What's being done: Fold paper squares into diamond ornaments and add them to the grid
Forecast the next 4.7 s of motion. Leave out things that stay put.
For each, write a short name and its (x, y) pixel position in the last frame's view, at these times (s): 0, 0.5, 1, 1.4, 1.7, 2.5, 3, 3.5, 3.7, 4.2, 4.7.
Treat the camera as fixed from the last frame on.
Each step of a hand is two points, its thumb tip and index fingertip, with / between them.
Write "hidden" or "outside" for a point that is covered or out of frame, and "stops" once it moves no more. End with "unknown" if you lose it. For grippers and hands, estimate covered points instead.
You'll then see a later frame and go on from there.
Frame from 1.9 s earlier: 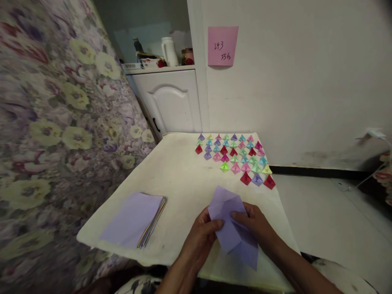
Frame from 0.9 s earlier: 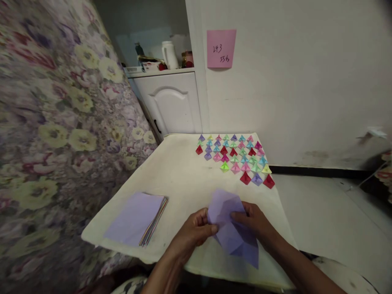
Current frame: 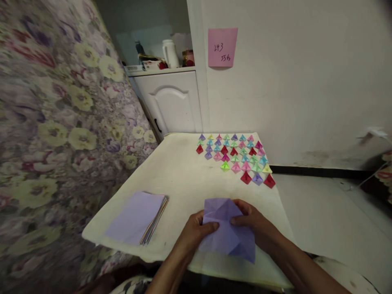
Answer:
purple origami paper square: (227, 229) (226, 224) (224, 230) (212, 216) (216, 218) (223, 211) (222, 217) (222, 210) (221, 211) (218, 212) (211, 209)
left hand: (219, 224)/(222, 214) (217, 223)/(220, 216) (217, 223)/(222, 218) (205, 212)/(209, 205) (211, 219)/(215, 213) (219, 214)/(222, 218) (215, 212)/(216, 225) (210, 207)/(216, 202) (212, 207)/(215, 199) (221, 208)/(216, 198) (213, 205)/(208, 195)
right hand: (233, 222)/(228, 206) (236, 207)/(235, 190) (236, 206)/(232, 189) (236, 215)/(227, 205) (229, 220)/(229, 215) (234, 207)/(240, 186) (231, 212)/(235, 213) (233, 208)/(241, 213) (232, 208)/(240, 214) (233, 208)/(237, 213) (239, 213)/(227, 204)

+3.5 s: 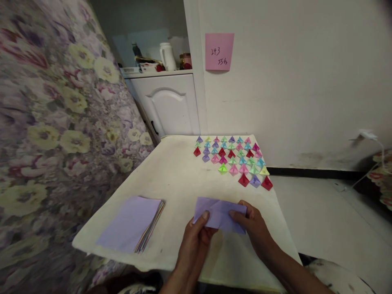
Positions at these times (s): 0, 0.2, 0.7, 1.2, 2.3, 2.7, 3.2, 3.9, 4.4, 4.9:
purple origami paper square: (220, 215) (219, 215) (217, 217) (209, 214) (215, 216) (217, 218) (224, 224) (225, 227) (228, 230) (224, 228)
left hand: (208, 212)/(214, 207) (210, 212)/(213, 203) (219, 212)/(214, 202) (211, 210)/(206, 199) (229, 220)/(229, 215) (233, 223)/(231, 221) (219, 216)/(219, 216) (220, 219)/(216, 222) (220, 238)/(221, 226) (218, 216)/(216, 214)
right hand: (231, 213)/(239, 217) (230, 213)/(239, 219) (231, 212)/(235, 217) (237, 218)/(225, 208) (234, 218)/(236, 215) (231, 223)/(230, 221) (232, 223)/(236, 225) (231, 227)/(236, 228) (231, 224)/(237, 225) (230, 228)/(236, 228)

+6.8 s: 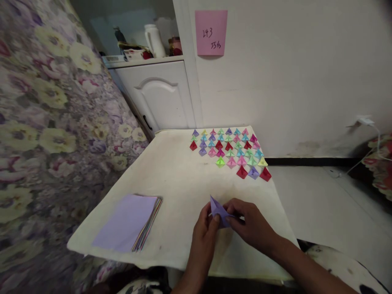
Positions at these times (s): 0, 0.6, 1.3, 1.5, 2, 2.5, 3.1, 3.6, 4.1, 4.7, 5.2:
purple origami paper square: (220, 213) (223, 216) (226, 222) (227, 221) (225, 218) (221, 213) (217, 215) (219, 215) (219, 215) (219, 215) (223, 216)
left hand: (219, 215)/(217, 201) (220, 214)/(229, 211) (217, 213)/(219, 218) (221, 215)/(222, 213) (235, 223)/(239, 232) (228, 217)/(230, 212) (228, 214)/(227, 209) (229, 217)/(229, 211) (230, 219)/(230, 213) (230, 221)/(228, 211) (230, 221)/(231, 218)
right hand: (230, 219)/(230, 221) (230, 217)/(227, 210) (232, 219)/(233, 219) (234, 219)/(234, 219) (237, 218)/(231, 210) (237, 212)/(232, 210) (237, 214)/(230, 215) (236, 217)/(228, 214) (235, 218)/(225, 217) (236, 217)/(228, 216) (241, 216)/(230, 217)

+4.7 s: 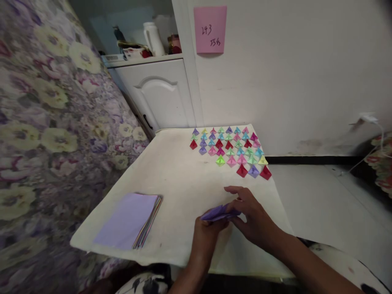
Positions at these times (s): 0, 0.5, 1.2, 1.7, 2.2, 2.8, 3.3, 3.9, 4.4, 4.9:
purple origami paper square: (219, 213) (222, 215) (224, 228) (222, 226) (221, 221) (222, 210) (223, 211) (223, 205) stops
left hand: (229, 219)/(227, 209) (229, 220)/(230, 216) (228, 225)/(233, 223) (221, 225)/(228, 226) (214, 223)/(224, 217) (213, 207)/(219, 212) (220, 212)/(219, 214) (226, 214)/(226, 205) (225, 211)/(224, 202) (227, 212)/(226, 204)
right hand: (235, 215)/(227, 214) (240, 215)/(230, 215) (238, 223)/(226, 228) (241, 223)/(228, 229) (241, 224)/(230, 228) (232, 217)/(228, 217) (232, 214)/(225, 190) (231, 209)/(227, 196) (234, 207)/(230, 195) (233, 207)/(229, 192)

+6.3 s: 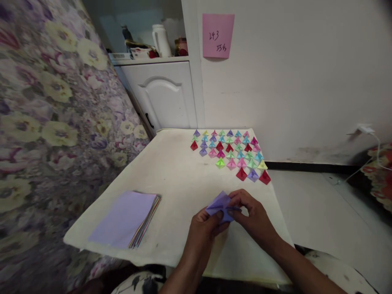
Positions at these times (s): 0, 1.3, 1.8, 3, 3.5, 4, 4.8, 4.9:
purple origami paper square: (221, 207) (219, 210) (229, 215) (218, 207) (221, 211) (221, 208) (227, 215) (227, 215)
left hand: (223, 212)/(225, 205) (221, 213)/(223, 207) (229, 220)/(230, 217) (219, 212)/(221, 208) (218, 208)/(224, 210) (225, 217)/(224, 217) (227, 219)/(229, 219) (228, 219)/(230, 215)
right hand: (232, 211)/(230, 210) (234, 217)/(226, 209) (229, 205)/(231, 212) (229, 204)/(230, 210) (224, 217)/(227, 216) (225, 216)/(229, 217) (229, 205)/(228, 211) (228, 206)/(227, 210)

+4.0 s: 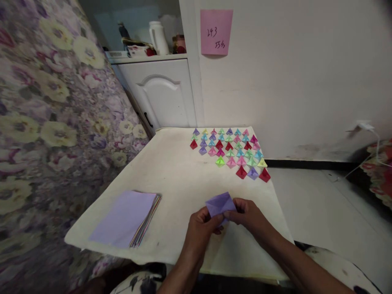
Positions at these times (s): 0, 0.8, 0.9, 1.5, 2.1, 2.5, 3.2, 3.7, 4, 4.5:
purple origami paper square: (221, 207) (227, 213) (227, 213) (230, 217) (229, 218) (229, 220) (218, 213) (219, 211) (220, 212) (224, 215)
left hand: (225, 215)/(224, 215) (228, 217)/(229, 217) (228, 217)/(230, 213) (229, 220)/(228, 212) (229, 221)/(224, 208) (230, 222)/(224, 202) (221, 213)/(215, 210) (223, 213)/(224, 211) (227, 215)/(228, 214) (228, 216)/(228, 221)
right hand: (225, 214)/(229, 215) (229, 203)/(228, 209) (229, 204)/(227, 208) (231, 210)/(229, 213) (230, 212)/(228, 214) (229, 214)/(227, 215) stops

